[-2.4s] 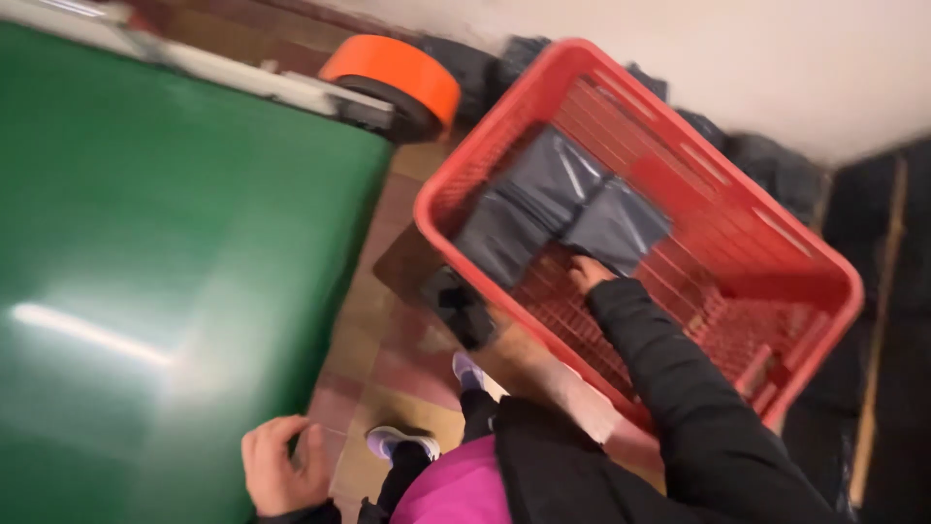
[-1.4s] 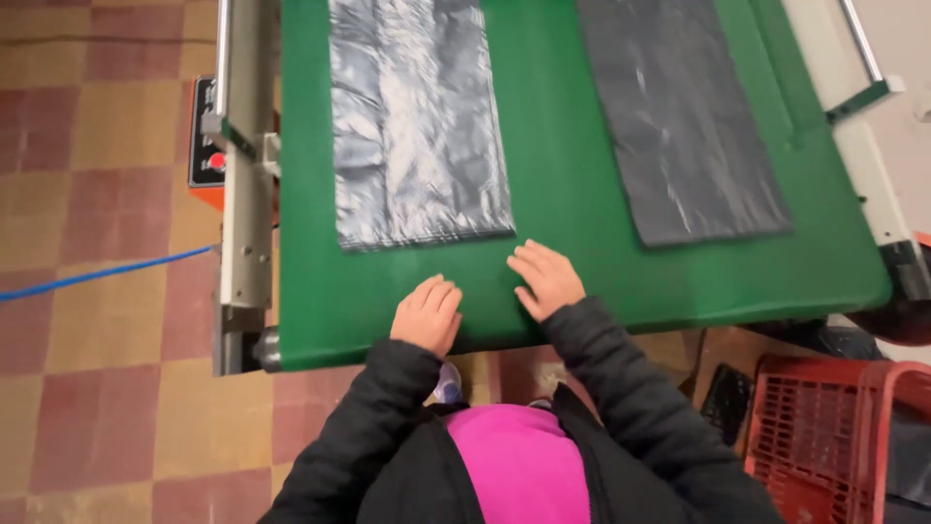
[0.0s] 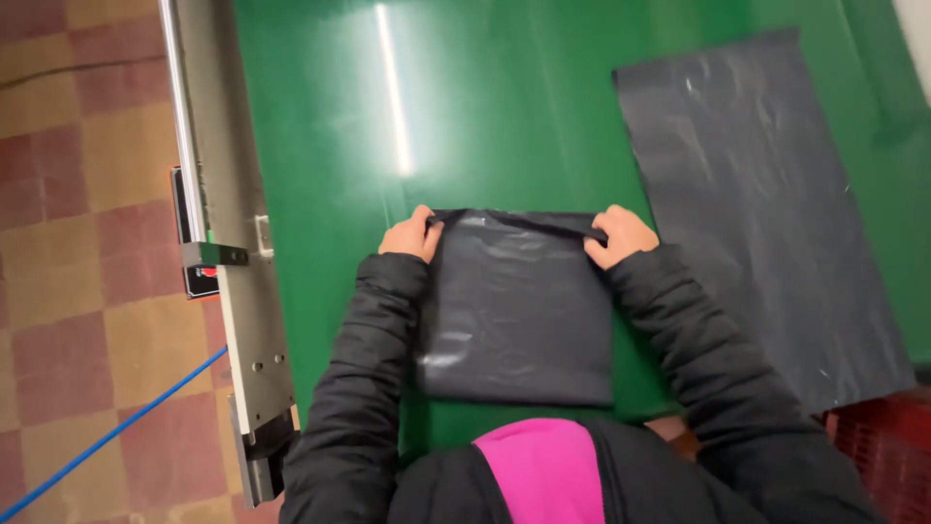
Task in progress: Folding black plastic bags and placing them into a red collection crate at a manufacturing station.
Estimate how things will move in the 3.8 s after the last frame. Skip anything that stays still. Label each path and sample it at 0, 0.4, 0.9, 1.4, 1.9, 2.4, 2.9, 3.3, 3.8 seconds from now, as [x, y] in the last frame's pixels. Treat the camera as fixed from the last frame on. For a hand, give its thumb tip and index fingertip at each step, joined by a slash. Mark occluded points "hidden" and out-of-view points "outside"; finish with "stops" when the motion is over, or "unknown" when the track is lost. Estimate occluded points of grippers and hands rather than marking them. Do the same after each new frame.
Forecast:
black plastic bag: [516, 306] [522, 302] [515, 328] [526, 336] [521, 318] [479, 313] [491, 303] stops
black plastic bag: [759, 218] [759, 218] [759, 218] [759, 218] [759, 218] [759, 218] [846, 244] [758, 185] [773, 166]
left hand: [443, 226]/[433, 220] [483, 267]/[464, 248] [406, 307]/[432, 301] [487, 397]/[489, 387] [500, 312]/[481, 305] [556, 313]/[519, 303] [777, 373]/[801, 358] [656, 136]/[641, 128] [706, 179]/[677, 158]
right hand: [585, 242]/[594, 233] [566, 235]/[574, 221] [592, 356]/[586, 352] [512, 413]/[499, 381] [549, 346]/[545, 339] [664, 425]/[655, 420] [893, 356]/[883, 360] [798, 149]/[810, 129] [762, 128]/[762, 112]

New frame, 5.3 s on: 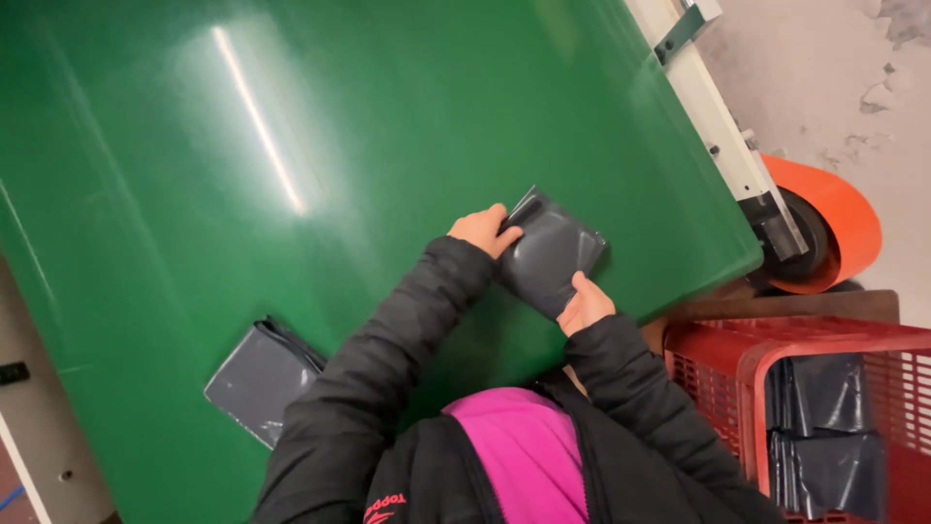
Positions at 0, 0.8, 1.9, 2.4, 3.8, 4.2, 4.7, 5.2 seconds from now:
black plastic bag: [262, 378] [262, 378] [303, 428] [677, 481] hidden hidden hidden hidden
black plastic bag: [550, 252] [438, 336] [330, 377] [663, 437] hidden hidden hidden hidden
black plastic bag: hidden hidden outside outside outside outside [163, 401] [261, 402]
left hand: [523, 238]/[504, 232] [392, 369]/[378, 356] [306, 369]/[287, 353] [438, 494]/[420, 493] [379, 486]/[368, 482] [269, 481]/[230, 460] outside/[227, 512] [134, 416]/[135, 402]
right hand: [579, 276]/[567, 282] [468, 333]/[472, 308] [319, 408]/[318, 357] [700, 483]/[721, 476] [743, 408]/[757, 389] [301, 501]/[265, 475] [324, 474]/[322, 471] [305, 332]/[305, 326]

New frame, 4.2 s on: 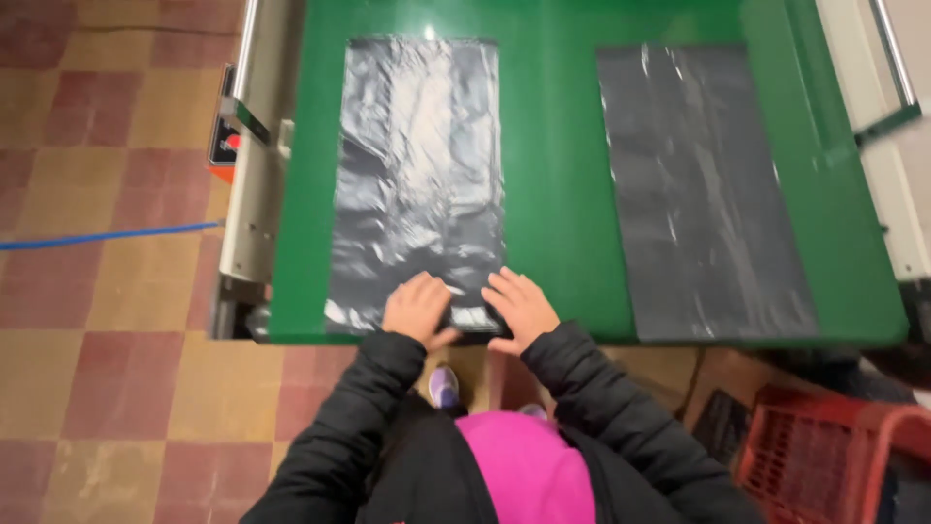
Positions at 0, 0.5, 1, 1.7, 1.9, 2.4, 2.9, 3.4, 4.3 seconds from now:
black plastic bag: [419, 182] [425, 209] [471, 252] [470, 217] [462, 230] [465, 241] [471, 246] [468, 243] [462, 230]
black plastic bag: [701, 186] [701, 186] [701, 186] [701, 186] [701, 186] [701, 186] [701, 186] [701, 186] [724, 159]
left hand: [450, 321]/[442, 281] [409, 350]/[408, 328] [396, 210]/[397, 203] [433, 188]/[420, 191] [361, 202]/[409, 214] [401, 278]/[388, 244] [429, 293]/[425, 286] [442, 217]/[427, 220] [692, 270]/[690, 260]
right hand: [492, 335]/[489, 291] [499, 335]/[500, 330] [551, 207]/[548, 205] [513, 167]/[514, 156] [529, 212]/[521, 199] [527, 276]/[518, 268] [440, 317]/[428, 300] [494, 273]/[500, 272] [778, 318]/[764, 302]

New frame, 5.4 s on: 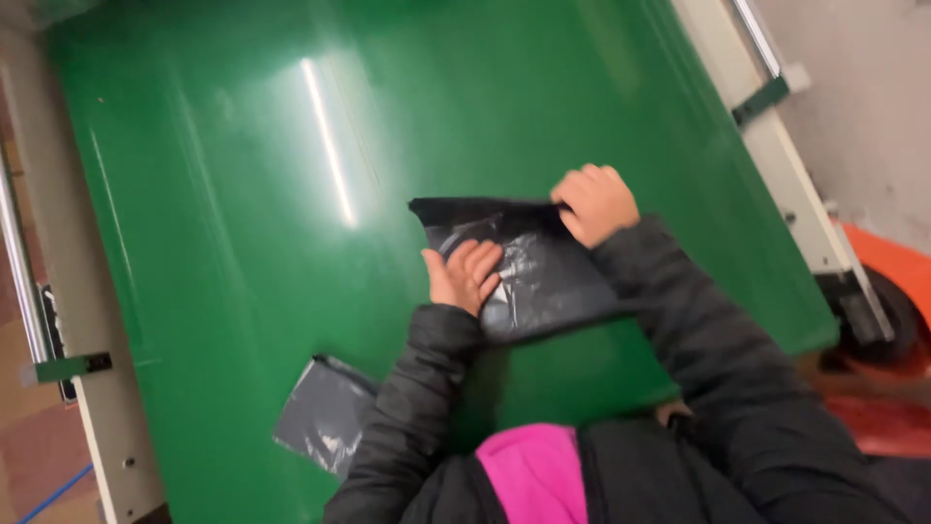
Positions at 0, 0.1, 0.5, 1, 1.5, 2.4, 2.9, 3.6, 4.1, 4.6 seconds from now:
black plastic bag: [326, 413] [326, 413] [326, 413] [326, 413] [326, 413] [376, 421] [370, 406] outside outside hidden
black plastic bag: [524, 266] [527, 277] [547, 312] [576, 332] [596, 331] [369, 419] [377, 407] outside outside hidden
left hand: [443, 249]/[480, 240] [410, 263]/[463, 254] [497, 370]/[473, 331] [543, 381]/[541, 369] [572, 310]/[553, 293] [339, 402]/[319, 383] [367, 383]/[340, 369] outside outside outside
right hand: [563, 213]/[556, 200] [581, 271]/[577, 264] [599, 337]/[593, 332] [539, 405]/[529, 383] [612, 360]/[601, 337] [391, 433]/[397, 404] [397, 454]/[429, 389] outside outside outside

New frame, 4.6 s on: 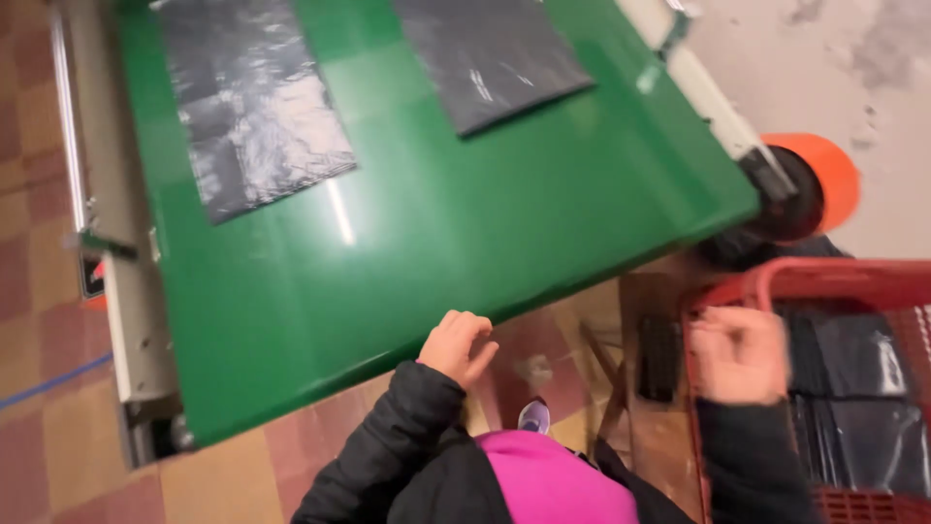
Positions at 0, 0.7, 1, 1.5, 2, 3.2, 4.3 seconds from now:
black plastic bag: [255, 99] [255, 99] [231, 219] [330, 222] [317, 209] [329, 274] [344, 243]
left hand: [491, 347]/[485, 332] [326, 365]/[321, 325] [273, 378]/[272, 366] [260, 187]/[253, 186] [286, 196]/[268, 186] [307, 289]/[306, 292] [419, 284]/[408, 239]
right hand: [718, 320]/[734, 323] [400, 334]/[369, 303] [426, 323]/[420, 317] [376, 156]/[379, 151] [364, 166]/[360, 158] [329, 340]/[308, 319] [495, 373]/[489, 368]

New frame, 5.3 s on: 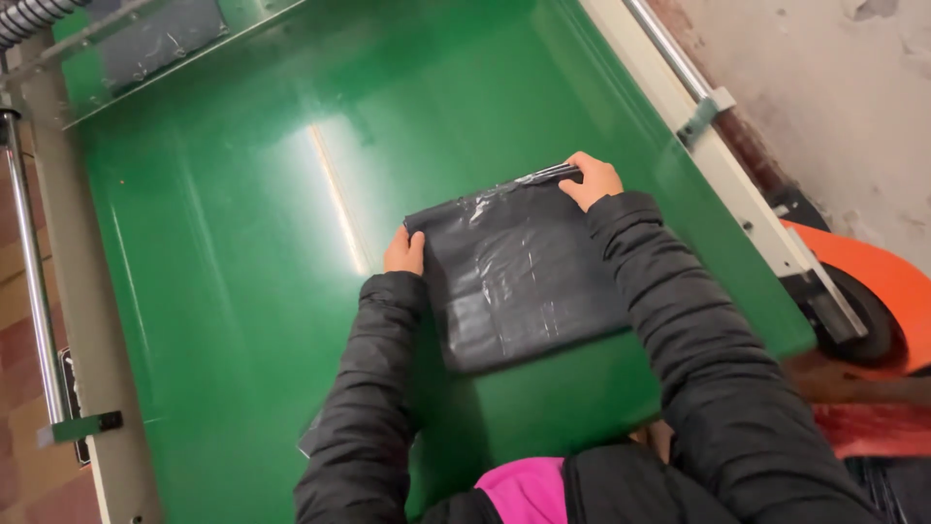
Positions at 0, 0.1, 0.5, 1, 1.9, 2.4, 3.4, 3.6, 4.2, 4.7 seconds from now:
black plastic bag: [313, 437] [313, 437] [313, 437] [313, 437] [313, 437] [313, 437] [402, 458] [388, 499] outside [792, 465]
black plastic bag: [521, 269] [521, 269] [512, 273] [514, 316] [569, 354] [563, 366] [394, 463] [384, 505] outside [802, 462]
left hand: [420, 230]/[412, 221] [420, 232]/[413, 224] [430, 236]/[404, 228] [416, 306]/[435, 297] [533, 318]/[527, 333] [508, 357]/[502, 339] [378, 435]/[350, 414] [378, 473]/[361, 455] outside outside
right hand: [560, 179]/[567, 166] [551, 174]/[555, 158] [525, 196]/[523, 183] [577, 340]/[563, 333] [594, 377]/[584, 359] [578, 373]/[582, 351] [412, 460]/[442, 423] [400, 506]/[423, 454] outside [827, 490]/[838, 484]

